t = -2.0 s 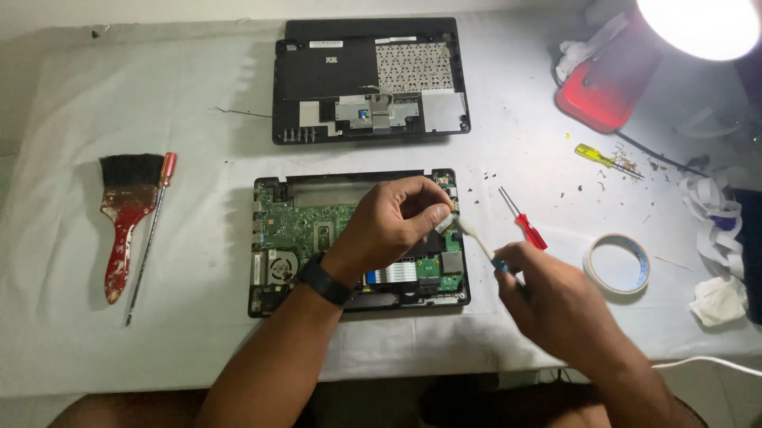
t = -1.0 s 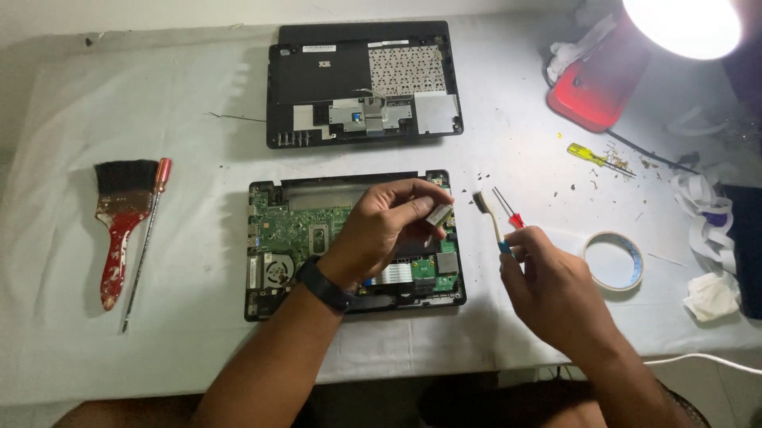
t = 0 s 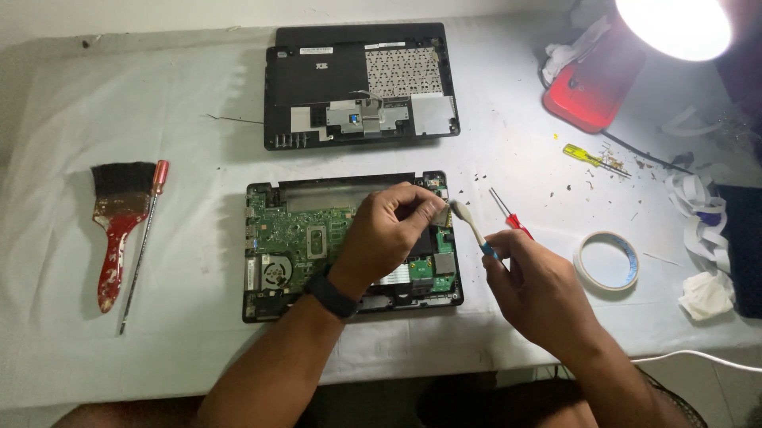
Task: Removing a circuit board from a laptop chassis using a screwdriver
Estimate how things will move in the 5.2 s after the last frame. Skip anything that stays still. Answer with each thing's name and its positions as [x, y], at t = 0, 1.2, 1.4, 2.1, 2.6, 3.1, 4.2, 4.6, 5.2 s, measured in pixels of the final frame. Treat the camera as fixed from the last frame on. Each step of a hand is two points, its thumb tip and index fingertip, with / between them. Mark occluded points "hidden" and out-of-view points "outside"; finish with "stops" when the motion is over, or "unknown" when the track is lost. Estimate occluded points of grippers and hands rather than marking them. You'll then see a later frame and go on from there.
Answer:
blue and white toothbrush: [488, 250] [486, 255] [489, 246] [486, 258] [493, 248] [484, 263] [545, 239] [499, 245] [508, 238]
small wireless card with white label: [441, 215] [437, 221] [437, 218] [439, 219] [440, 221] [442, 220] [458, 226] [468, 251] [492, 240]
screwdriver with red and black grip: hidden hidden hidden hidden hidden hidden [569, 345] [546, 342] hidden
left hand: [436, 206]/[443, 210] [442, 209]/[448, 212] [433, 212]/[450, 205] [435, 210]/[449, 208] [437, 211]/[447, 209] [436, 210]/[448, 212] [452, 225]/[454, 213] [458, 240]/[464, 239] [423, 196]/[432, 197]
right hand: [491, 262]/[490, 248] [491, 266]/[486, 253] [494, 258]/[490, 246] [486, 267]/[479, 255] [498, 258]/[490, 242] [486, 271]/[474, 261] [523, 243]/[513, 236] [479, 256]/[481, 252] [511, 248]/[515, 237]

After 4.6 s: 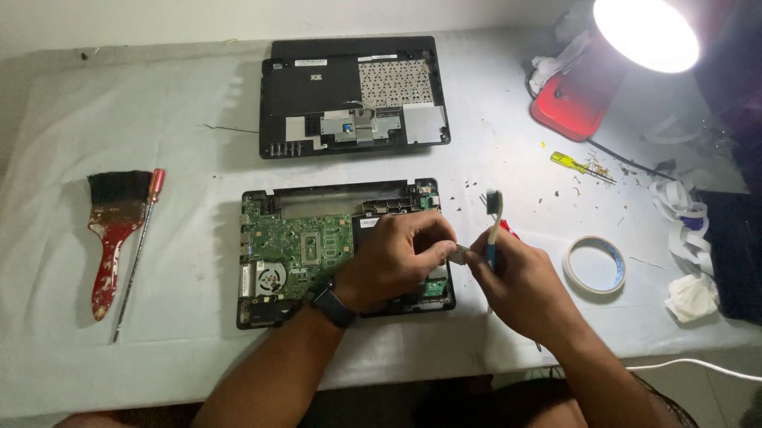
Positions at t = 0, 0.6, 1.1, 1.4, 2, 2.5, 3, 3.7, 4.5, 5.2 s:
blue and white toothbrush: [491, 250] [498, 244] [519, 267] [520, 269] [463, 286] [483, 275] [452, 309] [488, 296] [486, 277] [482, 258]
small wireless card with white label: [458, 254] [483, 244] [491, 234] stops
left hand: [450, 245]/[456, 244] [416, 203]/[424, 203] [402, 211]/[427, 191] [400, 204]/[414, 187] [430, 254]/[433, 233] [428, 250]/[427, 231] [427, 255]/[426, 237] [427, 255]/[427, 238] [426, 248]/[428, 237] [424, 240]/[426, 220]
right hand: [472, 261]/[473, 258] [502, 253]/[507, 243] [521, 282]/[543, 279] [521, 283]/[535, 276] [498, 296]/[480, 289] [509, 282]/[491, 275] [474, 319]/[464, 313] [502, 303]/[486, 300] [496, 291]/[485, 275] [492, 276]/[487, 262]

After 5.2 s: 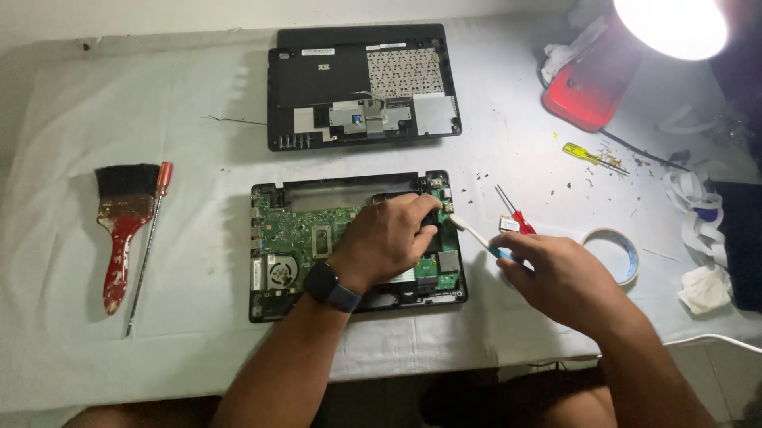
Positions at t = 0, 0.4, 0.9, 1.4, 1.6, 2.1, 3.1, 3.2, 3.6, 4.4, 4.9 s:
blue and white toothbrush: [495, 251] [492, 236] [488, 237] [488, 265] [494, 246] [543, 279] [576, 324] stops
left hand: [435, 233]/[435, 212] [432, 230]/[437, 203] [428, 226]/[432, 198] [412, 216]/[431, 193] [423, 213]/[439, 193] [423, 214]/[441, 188] [436, 216]/[444, 184] [435, 216]/[440, 189] [432, 213]/[441, 188] [434, 213]/[443, 180] [444, 204]/[448, 169]
right hand: [503, 268]/[497, 254] [494, 250]/[487, 232] [489, 245]/[484, 227] [499, 271]/[497, 252] [507, 255]/[506, 245] [538, 291]/[545, 288] [469, 283]/[464, 261] [464, 285]/[457, 255] [462, 275]/[456, 252] [455, 278]/[464, 258] [453, 280]/[465, 259]

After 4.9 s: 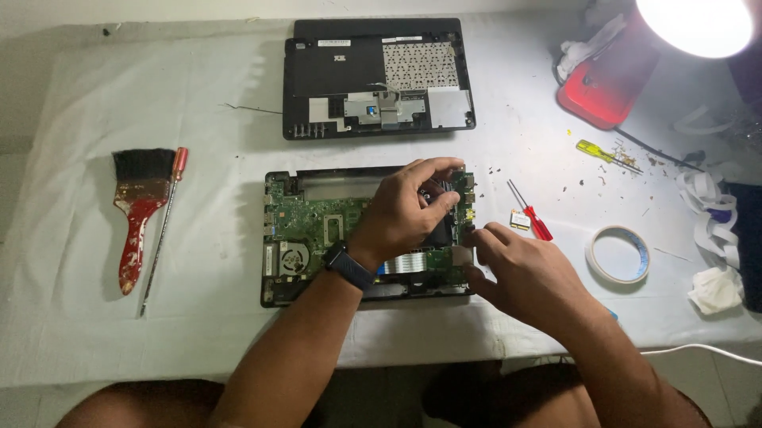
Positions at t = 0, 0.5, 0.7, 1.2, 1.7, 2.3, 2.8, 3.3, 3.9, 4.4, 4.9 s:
screwdriver with red and black grip: hidden hidden hidden hidden hidden hidden hidden hidden [506, 232] [495, 260] [487, 257]
left hand: [456, 195]/[461, 160] [459, 190]/[466, 175] [452, 188]/[459, 175] [441, 218]/[443, 217] [447, 227]/[445, 219] [443, 221]/[442, 220] [441, 215]/[439, 218] [443, 205]/[446, 201] [453, 185]/[455, 191] [447, 177]/[445, 190] [421, 170]/[425, 170]
right hand: [461, 271]/[475, 251] [471, 261]/[476, 242] [481, 248]/[488, 231] [480, 241]/[477, 228] [471, 242]/[473, 218] [472, 238]/[470, 216] [460, 221]/[467, 207] [461, 212]/[469, 206] [465, 220]/[477, 209] [459, 261]/[471, 265] [457, 254]/[471, 263]

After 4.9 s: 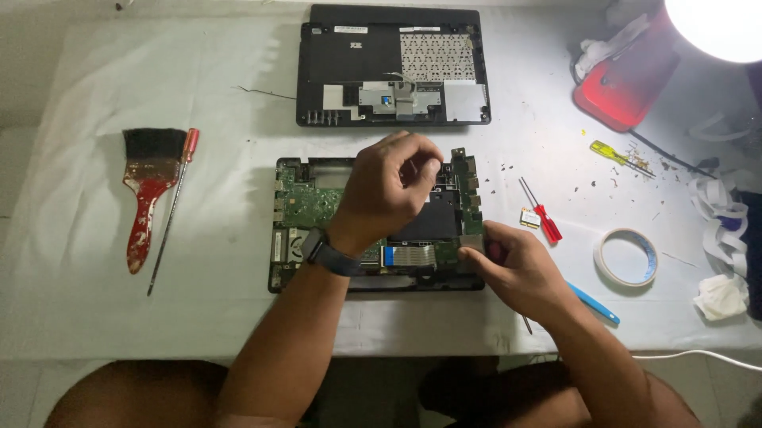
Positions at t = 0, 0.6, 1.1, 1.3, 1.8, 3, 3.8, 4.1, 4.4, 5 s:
green port circuit board with ribbon cable: [472, 221] [472, 222] [469, 223] [470, 223] [473, 220] [516, 209] [379, 238] [379, 242] [385, 250] [388, 248]
screwdriver with red and black grip: [497, 254] [496, 256] [495, 256] [495, 256] [495, 255] [525, 262] hidden hidden hidden hidden
left hand: [437, 163]/[442, 163] [376, 255]/[379, 255] [387, 240]/[397, 254] [388, 244]/[389, 254] [380, 274]/[379, 263] [406, 277]/[411, 247] [382, 255]/[397, 254] [387, 263]/[398, 244] [392, 269]/[377, 299] [394, 269]/[400, 242]
right hand: [466, 250]/[480, 260] [465, 252]/[477, 260] [465, 254]/[471, 256] [463, 253]/[473, 259] [463, 251]/[461, 250] [493, 245]/[497, 237] [498, 256]/[477, 238] [507, 268]/[478, 248] [503, 261]/[475, 251] [476, 297]/[447, 273]

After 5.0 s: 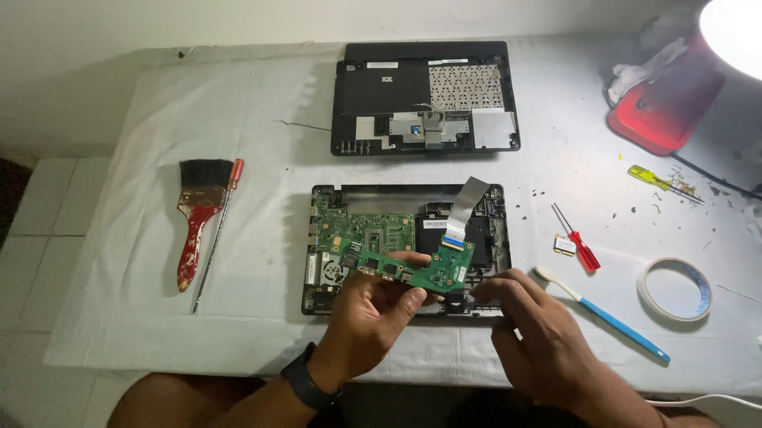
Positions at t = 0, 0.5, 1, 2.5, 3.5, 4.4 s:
blue and white toothbrush: [598, 311] [598, 311] [598, 311] [492, 313] [468, 290] [467, 283]
green port circuit board with ribbon cable: [417, 272] [413, 274] [401, 270] [400, 318] [395, 332] [411, 310]
left hand: [423, 294]/[430, 268] [419, 291]/[429, 268] [411, 286]/[418, 273] [393, 301]/[428, 255] [403, 306]/[442, 294] [404, 309]/[440, 281]
right hand: [508, 325]/[476, 299] [523, 364]/[478, 345] [490, 367]/[465, 354] [511, 318]/[492, 282] [480, 325]/[457, 292] [484, 315]/[466, 287]

